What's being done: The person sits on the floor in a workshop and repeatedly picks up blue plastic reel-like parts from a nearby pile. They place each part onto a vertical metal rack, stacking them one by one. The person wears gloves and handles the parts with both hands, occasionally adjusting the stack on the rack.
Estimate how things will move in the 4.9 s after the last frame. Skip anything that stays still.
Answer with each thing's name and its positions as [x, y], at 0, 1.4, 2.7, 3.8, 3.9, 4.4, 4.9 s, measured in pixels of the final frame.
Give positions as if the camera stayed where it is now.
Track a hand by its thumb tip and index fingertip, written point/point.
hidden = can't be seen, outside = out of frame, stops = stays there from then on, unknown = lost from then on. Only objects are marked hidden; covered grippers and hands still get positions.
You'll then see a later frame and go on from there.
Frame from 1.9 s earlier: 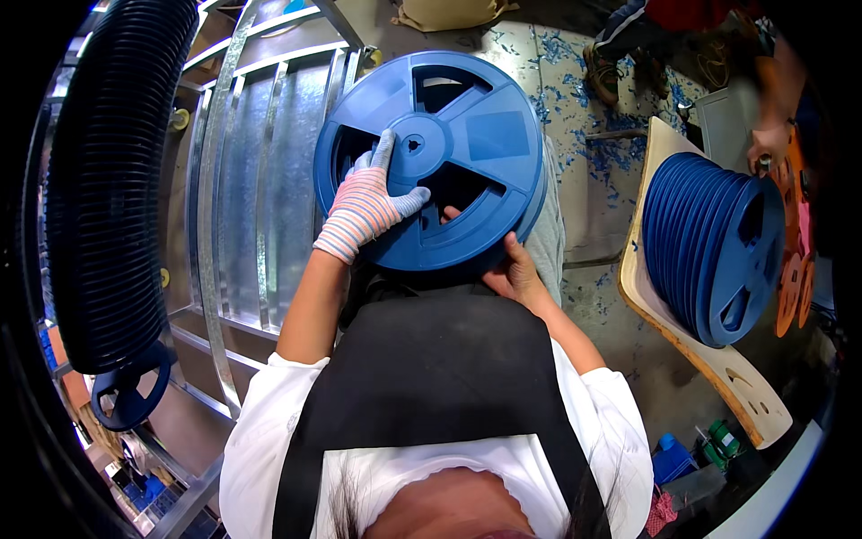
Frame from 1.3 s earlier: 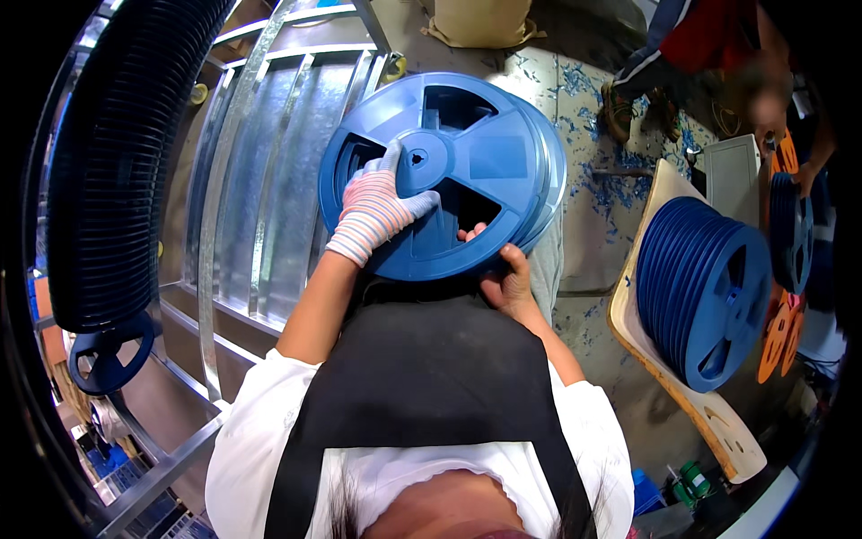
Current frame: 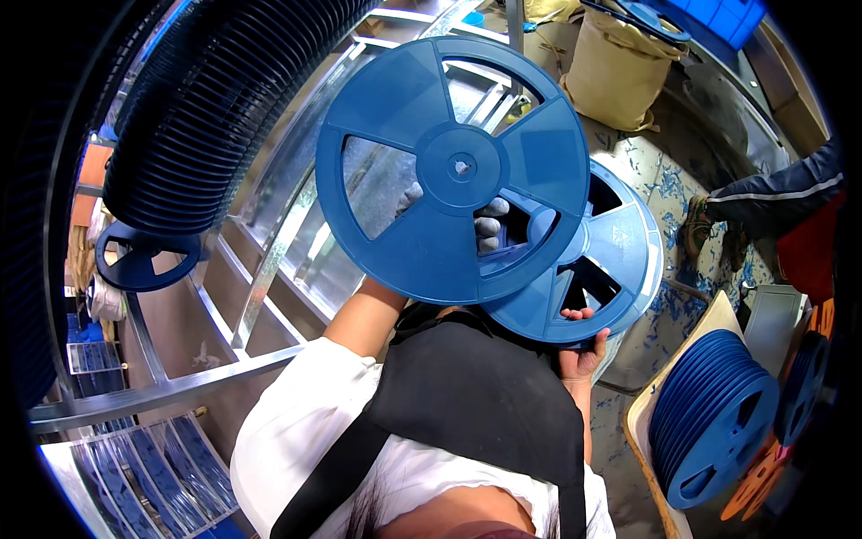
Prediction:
stack of blue plastic reels: [455, 168] [560, 215] [486, 171] [570, 225] [568, 226] [556, 188] [406, 131]
small stack of blue plastic reels: [566, 243] [597, 278] [589, 250] [609, 294] [612, 294] [596, 257] [558, 230]
left hand: [419, 197]/[478, 184] [535, 234]/[537, 169] [455, 186]/[515, 203] [549, 255]/[565, 191] [550, 255]/[563, 192] [527, 208]/[522, 144] [421, 190]/[444, 161]
right hand: [611, 332]/[586, 311] [584, 330]/[572, 303] [598, 331]/[588, 306] [581, 325]/[586, 300] [580, 324]/[585, 299] [592, 328]/[574, 304] [591, 302]/[567, 286]

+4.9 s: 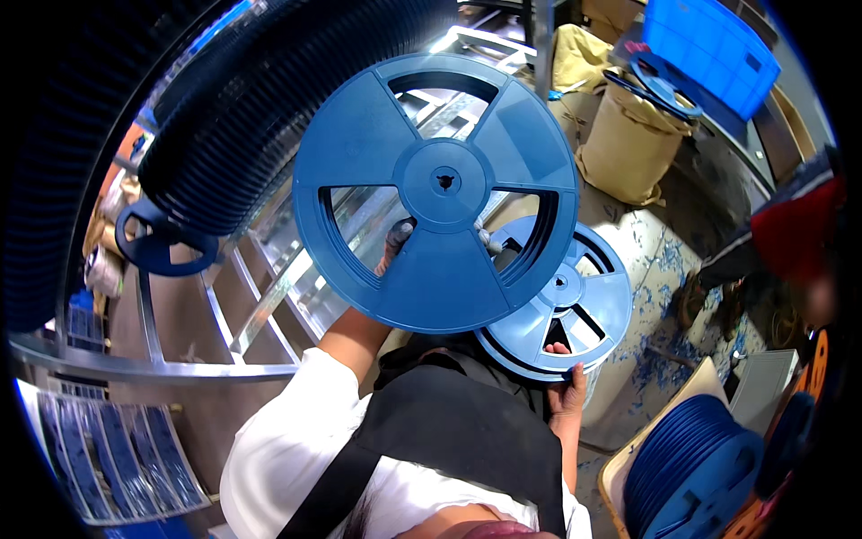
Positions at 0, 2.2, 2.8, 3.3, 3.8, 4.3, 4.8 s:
stack of blue plastic reels: [439, 189] [179, 215] [191, 209] hidden hidden hidden hidden
small stack of blue plastic reels: [558, 294] [547, 277] [552, 274] [557, 273] [556, 296] [570, 287] [500, 235]
blue plastic reel: hidden hidden hidden hidden hidden [581, 337] [576, 320]
left hand: [445, 243]/[468, 220] [193, 243]/[185, 229] [180, 237]/[178, 214] [147, 225]/[165, 209] [517, 294]/[514, 252] [550, 297]/[549, 248] [465, 245]/[514, 243]
right hand: [582, 362]/[561, 347] [606, 337]/[576, 329] [607, 332]/[580, 325] [606, 345]/[586, 328] [585, 375]/[564, 355] [598, 390]/[580, 360] [610, 397]/[591, 377]

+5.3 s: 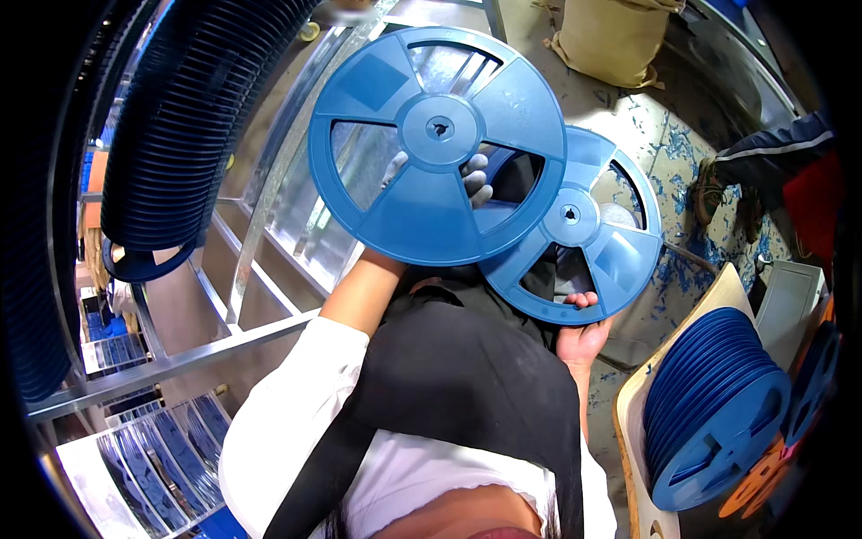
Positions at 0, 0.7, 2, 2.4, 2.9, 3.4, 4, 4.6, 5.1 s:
small stack of blue plastic reels: [438, 137] [338, 101] [446, 134] [405, 137] [355, 182] [442, 158] [502, 84] [420, 126] [242, 172]
blue plastic reel: [570, 221] [562, 210] [445, 121] [421, 120] [384, 154] [450, 148] [606, 94] outside outside
left hand: [410, 150]/[473, 144] [324, 165]/[351, 131] [402, 163]/[483, 138] [371, 166]/[451, 137] [333, 221]/[413, 184] [429, 172]/[483, 179] [487, 80]/[549, 105] [396, 137]/[454, 143] [224, 212]/[293, 150]
right hand: [623, 305]/[601, 293] [622, 298]/[609, 296] [559, 238]/[572, 220] [544, 238]/[556, 225] [536, 231]/[545, 220] [487, 282]/[493, 234] [689, 157]/[672, 144] [572, 54]/[569, 18] [570, 158]/[575, 147]

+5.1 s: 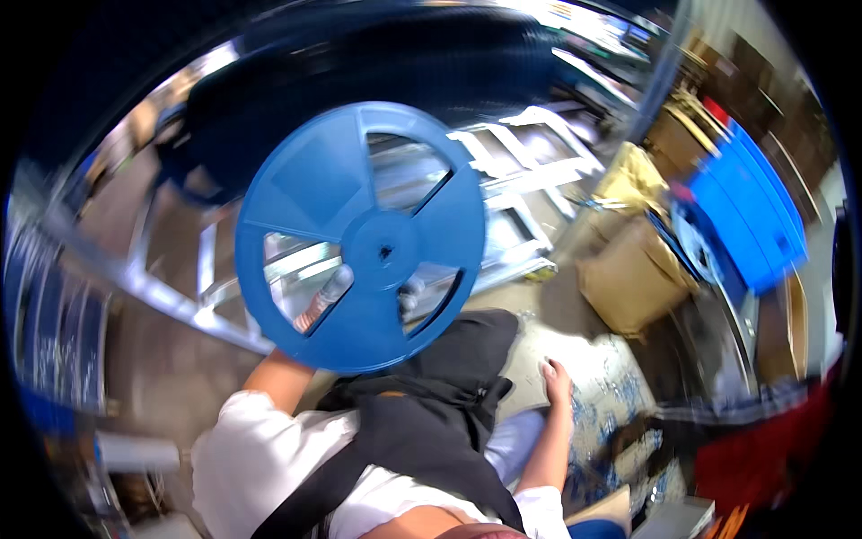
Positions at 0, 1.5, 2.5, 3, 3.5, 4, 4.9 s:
small stack of blue plastic reels: [369, 243] [205, 173] [199, 143] [217, 131] [236, 134] [227, 141] [207, 152]
left hand: [343, 265]/[406, 257] [210, 189]/[215, 180] [202, 142]/[223, 149] [218, 131]/[226, 134] [223, 103]/[227, 108] [220, 127]/[222, 126] [200, 169]/[199, 168]
right hand: [543, 370]/[551, 363] [539, 350]/[542, 343] [452, 273]/[450, 261] [460, 282]/[457, 269] [475, 304]/[475, 294] [467, 317]/[467, 306] [466, 335]/[466, 319]

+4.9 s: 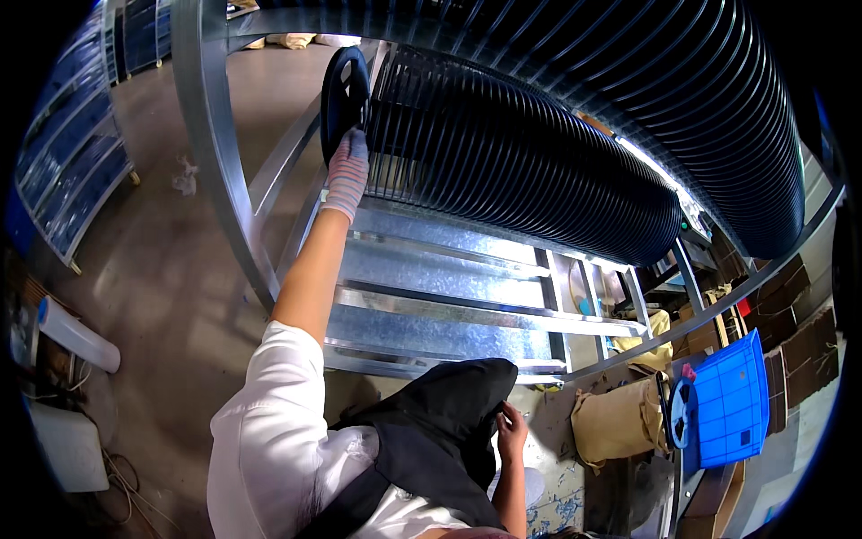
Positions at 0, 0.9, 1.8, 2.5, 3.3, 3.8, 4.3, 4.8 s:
left hand: [360, 133]/[352, 127] [349, 102]/[368, 118] [350, 86]/[361, 105] [488, 231]/[508, 218] [554, 401]/[573, 394] [528, 393]/[545, 388] [527, 407]/[543, 404] [512, 398]/[527, 394]
right hand: [498, 415]/[503, 402] [497, 411]/[501, 401] [497, 417]/[503, 406] [505, 439]/[515, 433] outside outside outside outside

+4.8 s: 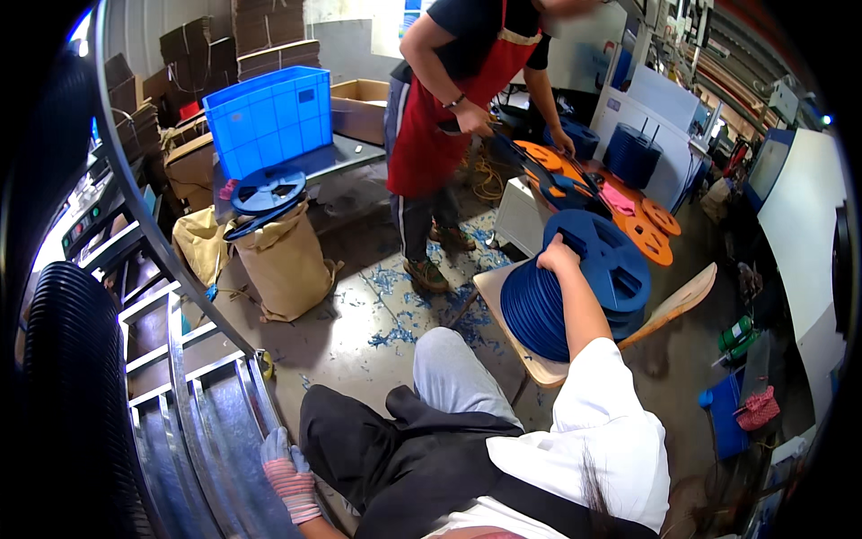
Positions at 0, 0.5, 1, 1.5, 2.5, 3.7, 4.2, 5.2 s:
thick stack of blue plastic reels: [595, 263] [596, 256] [595, 252] [572, 203] [373, 411] [377, 397] [366, 398] [385, 393]
blue plastic reel: hidden hidden [598, 249] [574, 201] [369, 406] [359, 399] [349, 397] [289, 393]
left hand: [294, 448]/[283, 432] [296, 456]/[284, 440] [301, 454]/[289, 439] [303, 452]/[291, 434] [304, 389]/[295, 378] [381, 422]/[338, 389] [349, 426]/[308, 408] [288, 421]/[318, 388]
right hand: [543, 264]/[562, 234] [540, 276]/[556, 234] [554, 265]/[558, 231] [564, 242]/[551, 188] [463, 436]/[439, 403] [453, 390]/[425, 400] [436, 406]/[422, 405] [460, 384]/[444, 398]

